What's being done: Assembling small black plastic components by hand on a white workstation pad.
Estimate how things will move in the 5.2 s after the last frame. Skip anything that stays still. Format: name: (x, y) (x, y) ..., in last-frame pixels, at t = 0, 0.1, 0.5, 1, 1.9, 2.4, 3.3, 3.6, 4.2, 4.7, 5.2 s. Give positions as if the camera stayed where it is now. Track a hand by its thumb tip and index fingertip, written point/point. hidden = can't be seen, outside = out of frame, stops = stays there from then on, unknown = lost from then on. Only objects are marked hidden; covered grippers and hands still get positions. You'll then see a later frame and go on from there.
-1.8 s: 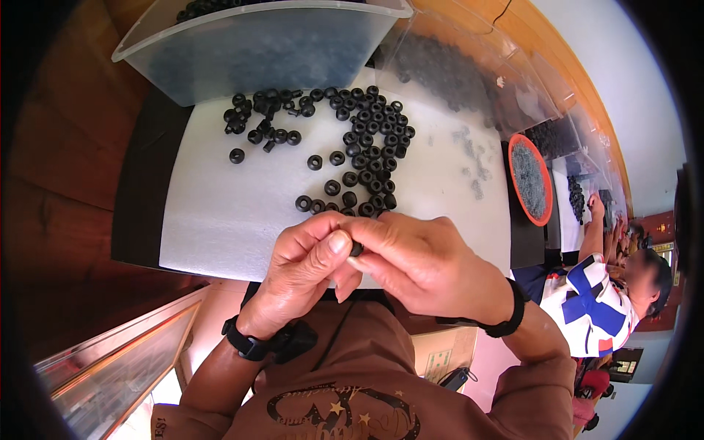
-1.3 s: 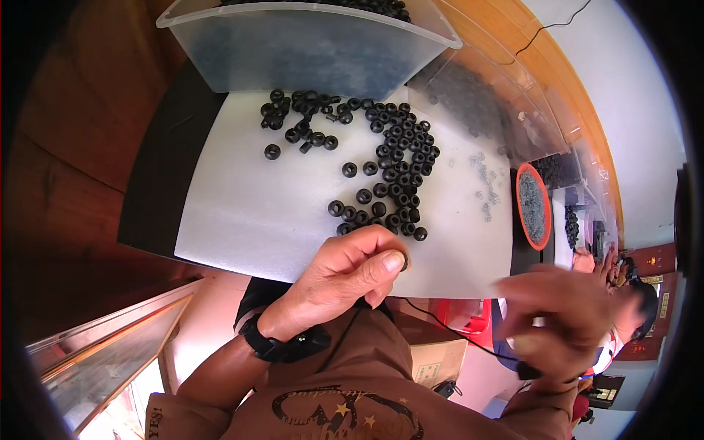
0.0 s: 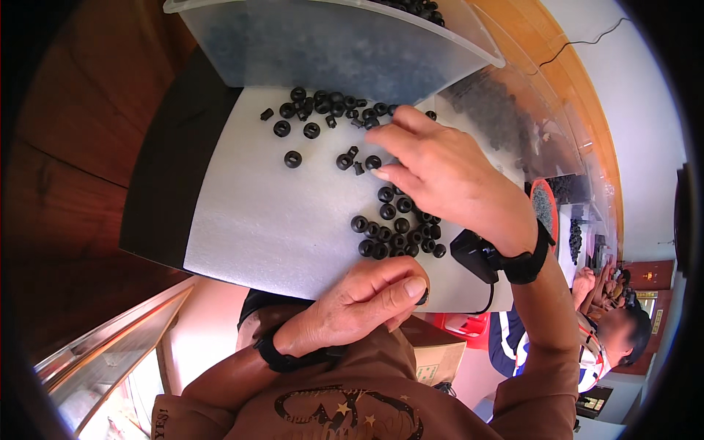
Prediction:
black round cord-lock shell: (422, 295) (423, 296) (424, 295) (423, 293) (417, 286) (416, 288) (417, 295) (416, 295) (410, 304) (401, 295) (412, 289)
small black plunger insert: (359, 168) (359, 168) (355, 168) (383, 205) (442, 292) (432, 296) (425, 302) (424, 301) (413, 314) (405, 303) hidden
left hand: (421, 283)/(420, 301) (421, 284)/(421, 301) (422, 283)/(421, 302) (424, 280)/(421, 298) (411, 264)/(423, 286) (410, 265)/(422, 289) (416, 274)/(421, 297) (416, 274)/(420, 297) (425, 270)/(410, 311) (404, 265)/(404, 307) (410, 264)/(401, 304)
right hand: (389, 174)/(379, 139) (378, 175)/(369, 146) (378, 174)/(373, 167) (387, 177)/(383, 166) (444, 301)/(452, 285) (424, 312)/(444, 290) (415, 318)/(436, 296) (414, 317)/(435, 294) (406, 334)/(397, 263) (404, 328)/(386, 265) (403, 315)/(385, 258)

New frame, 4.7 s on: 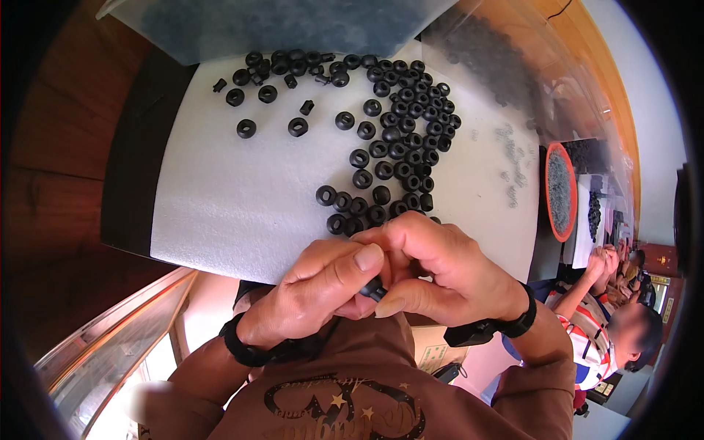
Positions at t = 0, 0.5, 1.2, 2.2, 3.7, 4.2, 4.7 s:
black round cord-lock shell: (371, 285) (386, 277) (446, 309) hidden hidden hidden hidden
black round cord-lock shell: (298, 126) (298, 126) (298, 126) (298, 126) (385, 265) (381, 264) (375, 248)
left hand: (370, 248)/(380, 298) (381, 247)/(376, 294) (376, 244)/(377, 301) (416, 302)/(380, 309) (389, 269)/(403, 275) (385, 266)/(398, 279) (365, 244)/(394, 268)
right hand: (372, 326)/(355, 247) (373, 309)/(354, 238) (421, 327)/(441, 281) (331, 124)/(315, 99) (495, 208)/(492, 176) (493, 151)/(490, 148) (481, 180)/(477, 173)

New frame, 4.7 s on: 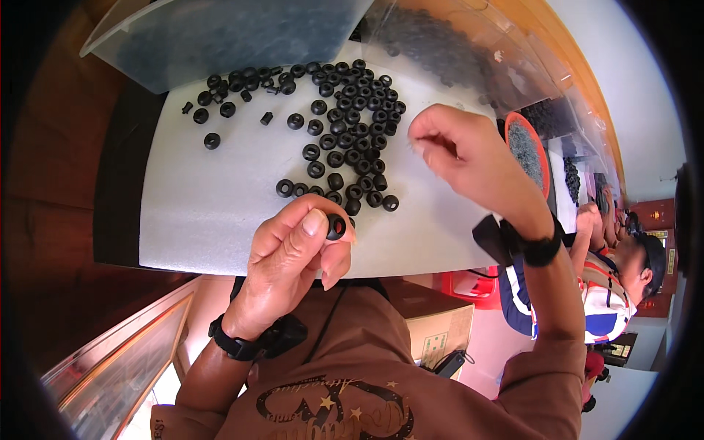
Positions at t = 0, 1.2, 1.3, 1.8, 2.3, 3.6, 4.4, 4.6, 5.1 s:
black round cord-lock shell: (334, 227) (326, 207) (319, 206) (349, 225) (347, 232) (347, 232) (347, 238) (348, 237) (354, 243)
small black plunger insert: (266, 118) (266, 118) (266, 118) (266, 118) (266, 112) (364, 237) (358, 238) (363, 240) (363, 244)
small metal spring: (412, 144) (322, 209) hidden hidden hidden hidden hidden hidden hidden
left hand: (311, 209)/(348, 235) (286, 192)/(333, 204) (287, 192)/(335, 209) (321, 209)/(354, 235) (321, 216)/(355, 241) (324, 205)/(354, 236) (322, 206)/(347, 249) (320, 208)/(344, 252) (333, 215)/(354, 250)
right hand: (425, 148)/(419, 143) (359, 238)/(326, 185) (359, 247)/(322, 201) (294, 115)/(277, 98) (284, 118)/(279, 110) (373, 250)/(369, 224) (372, 248)/(364, 225) (375, 251)/(366, 227) (381, 257)/(374, 235)

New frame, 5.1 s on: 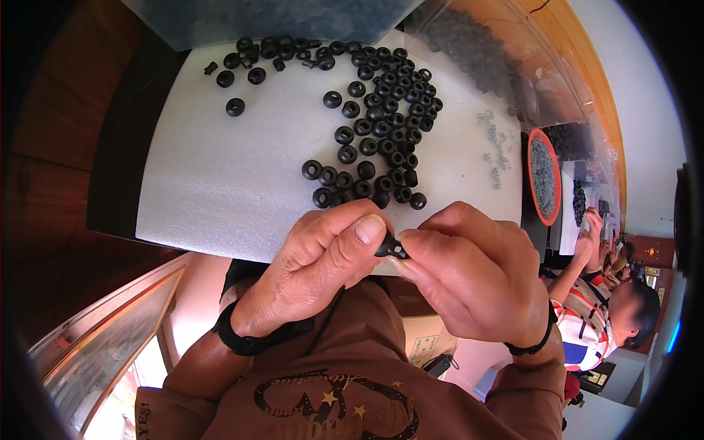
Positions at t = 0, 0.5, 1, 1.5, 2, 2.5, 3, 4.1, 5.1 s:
black round cord-lock shell: (382, 244) (384, 248) (382, 269) (381, 253) (377, 237) (564, 13) hidden hidden hidden
small black plunger insert: (397, 250) (399, 257) (386, 280) hidden hidden hidden hidden hidden hidden
black round cord-lock shell: hidden hidden hidden hidden hidden hidden hidden (406, 205) (385, 225)
left hand: (373, 216)/(383, 252) (380, 227)/(387, 252) (387, 231)/(394, 267) (382, 214)/(383, 264) (358, 206)/(370, 260) (377, 222)/(364, 283) (388, 232)/(363, 282) (388, 238)/(379, 231) (373, 214)/(386, 226)
right hand: (411, 263)/(413, 242) (412, 270)/(413, 246) (390, 290)/(370, 225) (380, 273)/(374, 226) (370, 258)/(355, 202) (582, 32)/(567, 19) (447, 132)/(437, 119) (416, 224)/(419, 194) (420, 238)/(412, 208)

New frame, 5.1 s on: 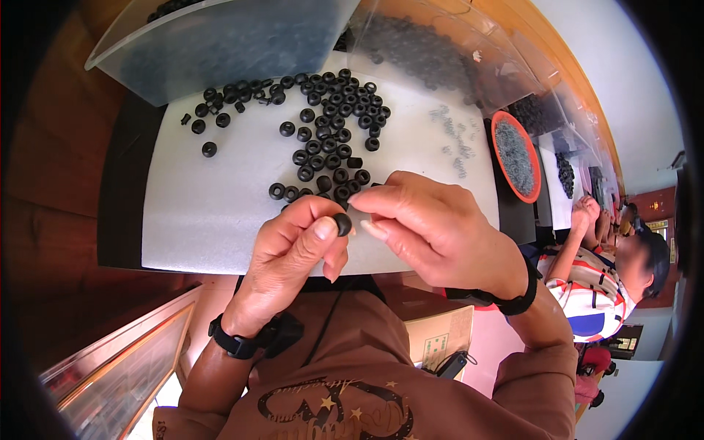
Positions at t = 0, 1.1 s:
black round cord-lock shell: (341, 224) (334, 242)
right hand: (375, 231)/(357, 205) (346, 255)/(333, 213)

